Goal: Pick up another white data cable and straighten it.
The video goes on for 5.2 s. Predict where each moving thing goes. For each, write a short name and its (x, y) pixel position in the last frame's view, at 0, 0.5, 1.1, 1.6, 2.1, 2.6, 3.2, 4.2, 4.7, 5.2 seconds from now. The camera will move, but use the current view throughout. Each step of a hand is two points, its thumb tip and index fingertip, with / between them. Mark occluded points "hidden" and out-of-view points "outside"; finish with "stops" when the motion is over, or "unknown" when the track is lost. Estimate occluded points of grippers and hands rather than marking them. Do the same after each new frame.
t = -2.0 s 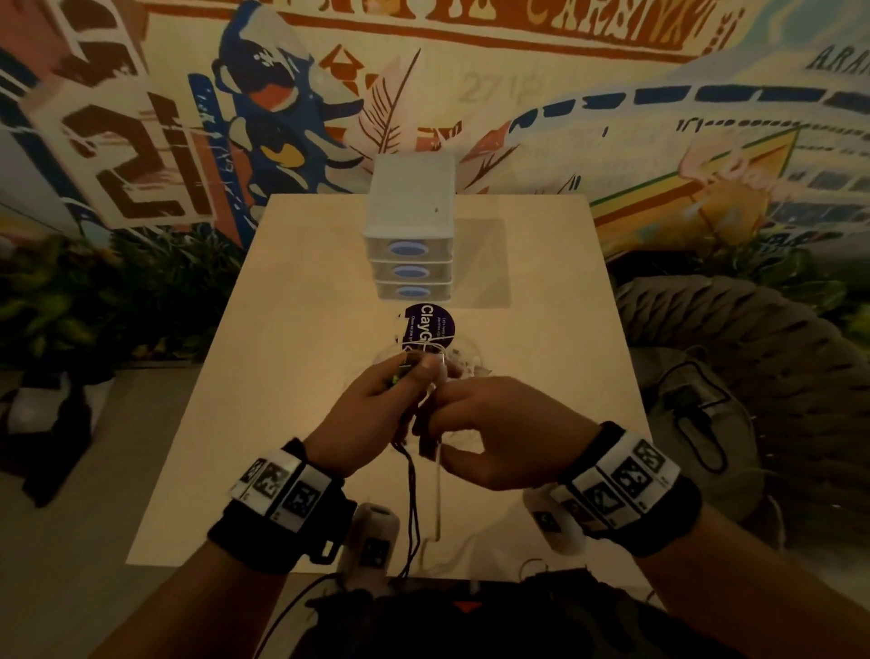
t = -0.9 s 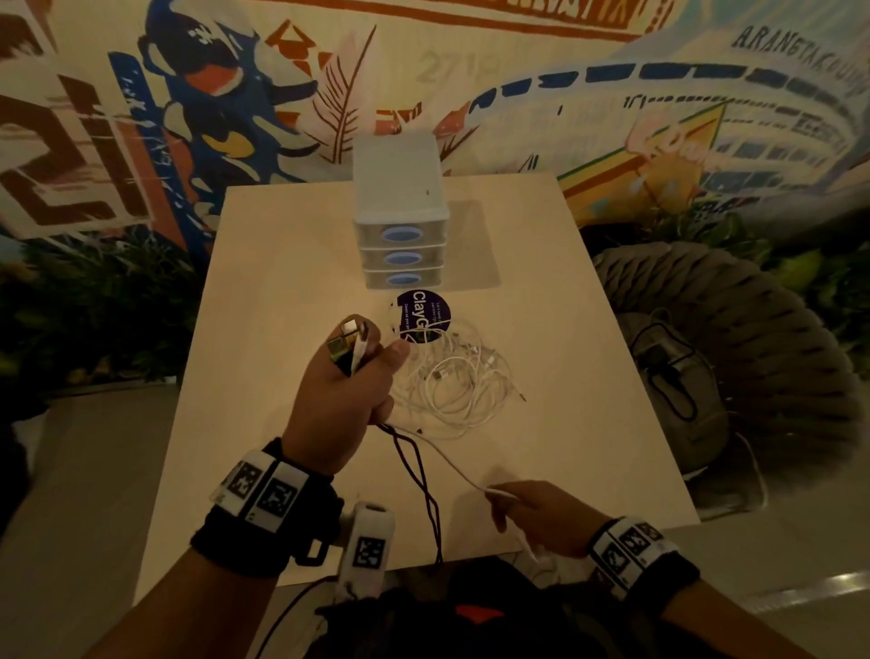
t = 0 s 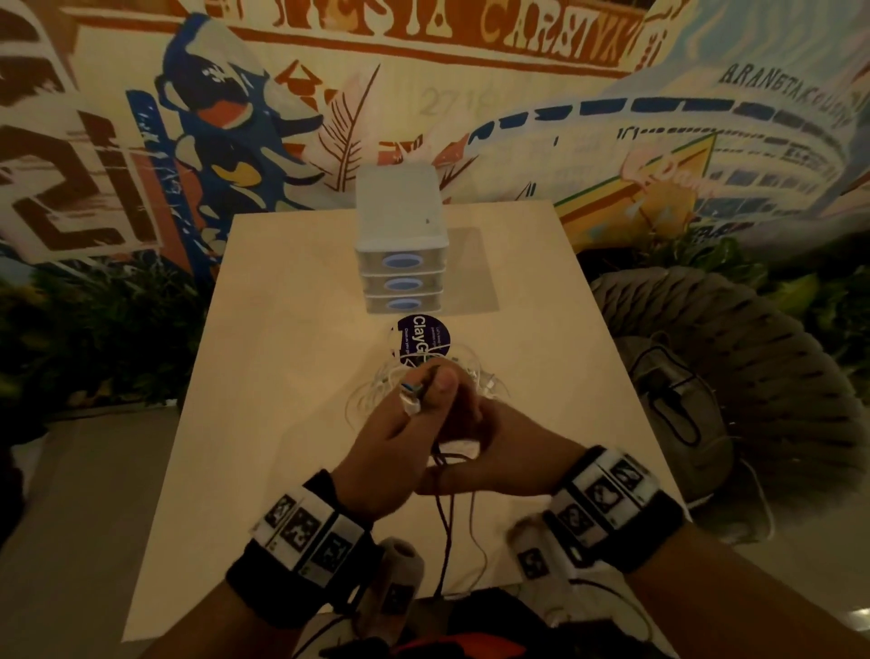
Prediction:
bunch of black and white cables: (439, 459) (457, 442) (502, 458) (447, 449) (412, 443) (375, 466) (345, 462) (378, 451) (393, 452) (417, 472)
white data cable: hidden hidden hidden hidden hidden (447, 408) (443, 413) (453, 364) (448, 382) (446, 399)
left hand: (447, 368)/(468, 404) (467, 377)/(489, 394) (494, 394)/(507, 420) (438, 368)/(456, 402) (402, 337)/(394, 387) (344, 369)/(352, 412) (327, 376)/(331, 422) (374, 370)/(397, 393) (396, 368)/(419, 386) (451, 400)/(457, 426)
right hand: (420, 478)/(400, 417) (441, 431)/(434, 457) (444, 355)/(423, 364) (418, 364)/(416, 309) (439, 480)/(453, 506) (463, 416)/(460, 417) (453, 387)/(457, 392) (469, 321)/(465, 330) (459, 379)/(460, 358) (447, 456)/(434, 454)

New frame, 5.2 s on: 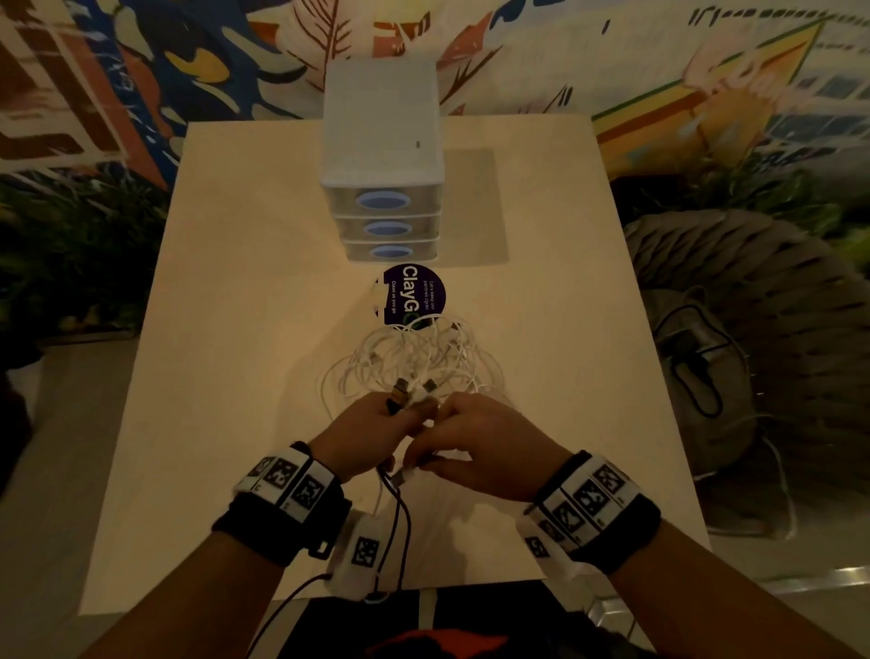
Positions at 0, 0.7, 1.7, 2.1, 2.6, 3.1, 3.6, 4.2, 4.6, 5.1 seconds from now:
bunch of black and white cables: (386, 478) (397, 505) (345, 441) (342, 450) (325, 443) (305, 433) (313, 442) (336, 447) (331, 452) (295, 440)
white data cable: (427, 390) (444, 395) (409, 367) (395, 363) (389, 369) (364, 353) (370, 351) (375, 357) (373, 368) (359, 349)
tangle of white cables: (412, 364) (412, 364) (412, 364) (412, 364) (403, 388) (390, 388) (343, 421) stops
left hand: (433, 391)/(439, 422) (460, 428)/(458, 445) (386, 357)/(385, 383) (392, 385)/(384, 389) (352, 351)/(344, 362) (312, 326)/(314, 342) (340, 348)/(341, 343) (379, 375)/(364, 344) (353, 358)/(362, 349) (298, 339)/(306, 322)
right hand: (422, 464)/(406, 460) (444, 347)/(445, 382) (441, 372)/(427, 372) (414, 367)/(397, 369) (432, 335)/(449, 355) (443, 338)/(475, 353) (407, 337)/(388, 349) (408, 322)/(392, 360) (387, 390)/(374, 324) (424, 350)/(429, 352)

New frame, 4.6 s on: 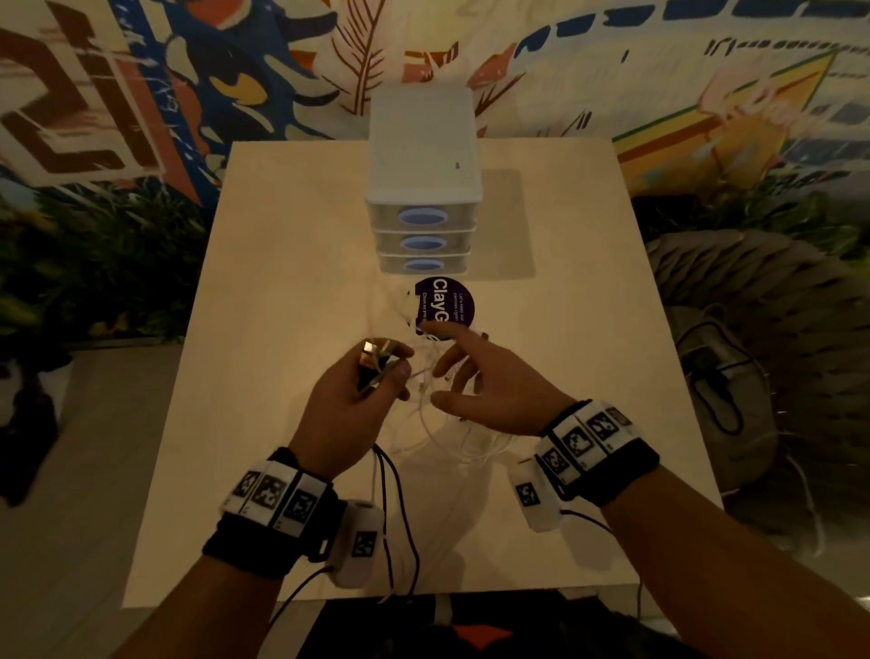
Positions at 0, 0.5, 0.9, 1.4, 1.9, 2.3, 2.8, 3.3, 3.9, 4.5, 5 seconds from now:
bunch of black and white cables: (379, 451) (353, 437) (366, 441) (392, 449) (380, 438) (371, 435) (353, 428) (351, 427) (372, 442) (370, 441) (412, 459)
white data cable: (419, 372) (402, 355) (403, 329) (426, 356) (418, 356) (394, 349) (386, 345) (386, 360) (420, 356) (462, 369) (553, 408)
tangle of white cables: (446, 414) (446, 414) (440, 388) (466, 410) (448, 396) stops
left hand: (400, 362)/(409, 354) (357, 342)/(363, 327) (380, 354)/(388, 339) (418, 354)/(431, 349) (378, 333)/(391, 342) (350, 328)/(365, 328) (319, 320)/(341, 321) (316, 318)/(333, 324) (365, 335)/(373, 343) (359, 326)/(374, 332) (416, 335)/(434, 336)
right hand: (431, 394)/(420, 332) (458, 359)/(462, 361) (442, 335)/(442, 334) (428, 377)/(427, 367) (463, 366)/(471, 365) (485, 358)/(475, 334) (438, 379)/(440, 371) (469, 327)/(466, 321) (487, 289)/(472, 299) (540, 389)/(533, 394) (583, 566)/(559, 524)

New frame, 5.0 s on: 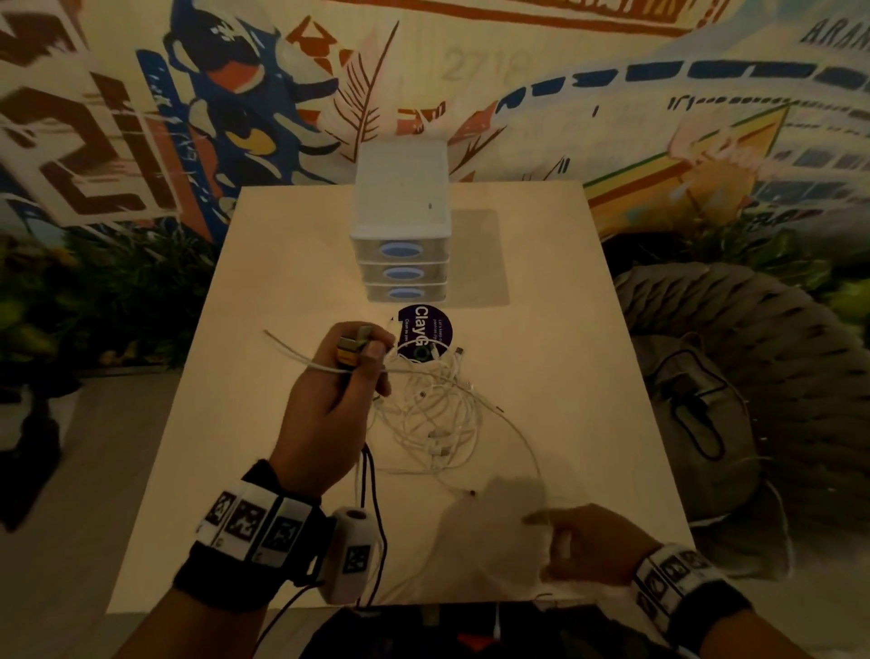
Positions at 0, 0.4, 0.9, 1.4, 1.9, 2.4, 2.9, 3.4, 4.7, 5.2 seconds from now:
bunch of black and white cables: (366, 451) (403, 513) (399, 535) (408, 479) (431, 467) (357, 413) (321, 418) (371, 500) (362, 494) (379, 487)
white data cable: (489, 408) (496, 428) (465, 399) (465, 358) (462, 446) (474, 397) (466, 386) (454, 400) (469, 513) (480, 565)
left hand: (372, 345)/(389, 346) (460, 402)/(474, 405) (478, 451)/(474, 412) (410, 362)/(443, 383) (414, 348)/(446, 340) (310, 309)/(321, 289) (305, 307)/(322, 304) (434, 382)/(440, 401) (417, 394)/(422, 397) (419, 415)/(442, 423)
right hand: (544, 575)/(523, 534) (470, 297)/(444, 350) (456, 310)/(428, 312) (515, 367)/(480, 348) (493, 478)/(475, 492) (577, 456)/(567, 482) (631, 395)/(633, 441) (469, 405)/(515, 435) (524, 598)/(538, 627) (514, 456)/(498, 426)

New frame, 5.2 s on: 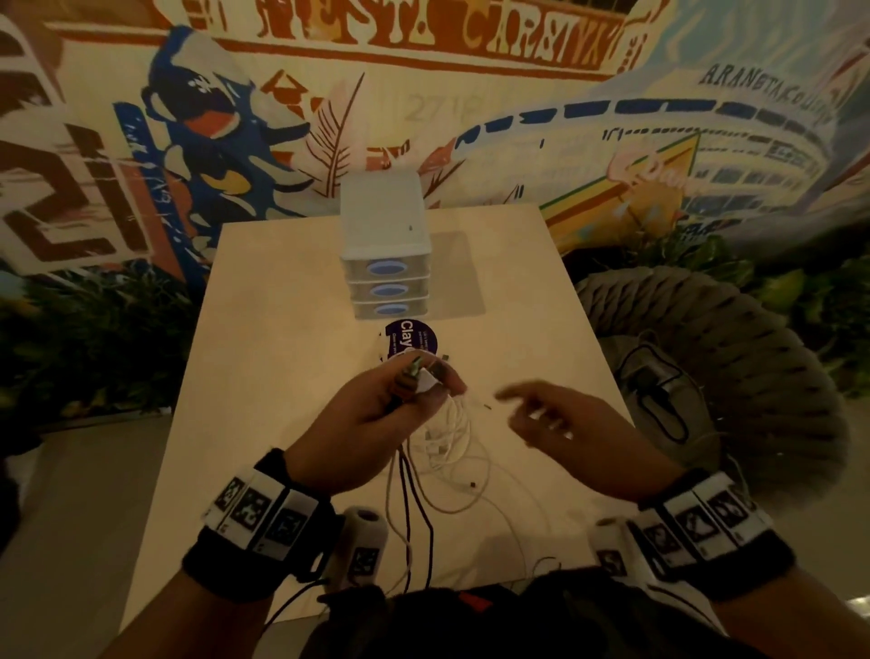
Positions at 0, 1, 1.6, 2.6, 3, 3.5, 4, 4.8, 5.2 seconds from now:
bunch of black and white cables: (404, 451) (403, 440) (392, 432) (387, 426) (366, 438) (334, 431) (338, 456) (343, 492) (382, 479)
white data cable: (496, 503) (471, 495) (468, 502) hidden hidden hidden hidden hidden hidden
white data cable: hidden hidden hidden hidden hidden hidden (430, 465) (424, 419) (427, 413)
tangle of white cables: (446, 438) (446, 438) (446, 438) (446, 438) (446, 438) (446, 438) (446, 438) (383, 388) (402, 369)
left hand: (431, 388)/(452, 392) (419, 336)/(446, 366) (431, 340)/(435, 371) (350, 308)/(369, 336) (279, 280)/(302, 312) (262, 279)/(283, 310) (301, 328)/(319, 354) (354, 399)/(369, 415) (411, 392)/(419, 399)
right hand: (511, 421)/(495, 400) (441, 336)/(419, 315) (433, 316)/(399, 263) (434, 494)/(456, 496) (481, 560)/(515, 579) (470, 631)/(458, 599) (451, 474)/(450, 470) (430, 421)/(434, 420) (434, 418)/(438, 414)

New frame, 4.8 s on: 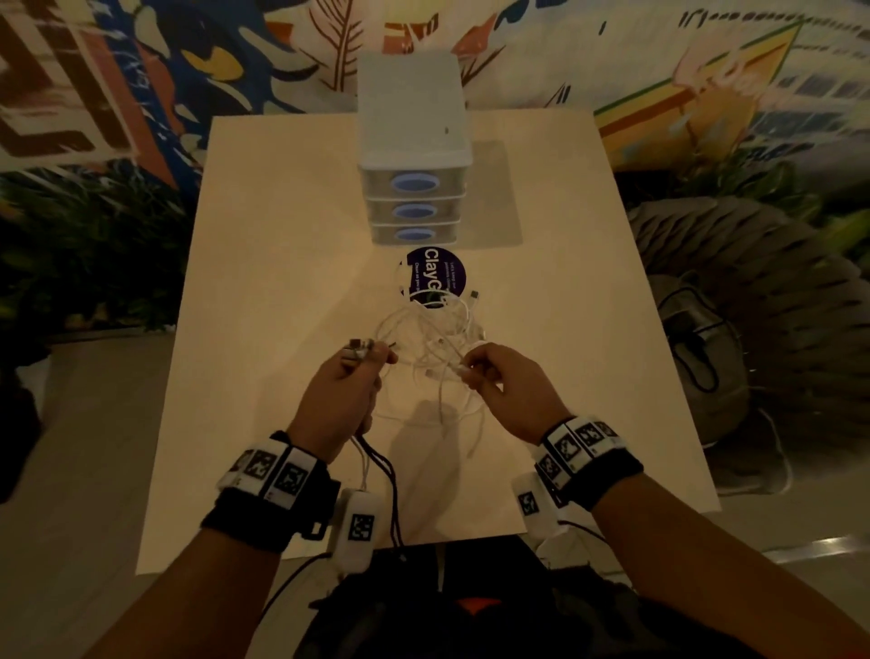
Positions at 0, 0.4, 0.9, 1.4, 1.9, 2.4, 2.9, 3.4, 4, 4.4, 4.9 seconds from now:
bunch of black and white cables: (366, 446) (408, 432) (389, 428) (391, 435) (379, 442) (394, 460) (400, 462) (381, 419) (390, 421) (393, 412) (398, 408)
white data cable: (455, 367) (461, 363) (494, 348) (457, 352) (494, 367) (468, 345) (454, 336) (449, 286) (494, 306) (511, 278) (543, 306)
tangle of white cables: (428, 347) (449, 328) (459, 341) (449, 328) (443, 337) (443, 337) (443, 337) (453, 327) (470, 343) (478, 356) (481, 358)
left hand: (378, 343)/(395, 362) (443, 337)/(452, 345) (408, 332)/(420, 342) (429, 348)/(440, 356) (414, 351)/(424, 347) (428, 384)/(437, 393) (443, 392)/(447, 402) (404, 317)/(409, 304) (425, 336)/(421, 301) (433, 336)/(427, 317) (437, 337)/(424, 355)
right hand: (462, 370)/(465, 367) (468, 367)/(471, 362) (526, 358)/(523, 348) (455, 340)/(462, 356) (499, 351)/(526, 373) (450, 313)/(466, 348) (441, 330)/(455, 345) (477, 306)/(464, 308) (508, 306)/(493, 309) (547, 261)/(531, 260) (576, 320)/(564, 327)

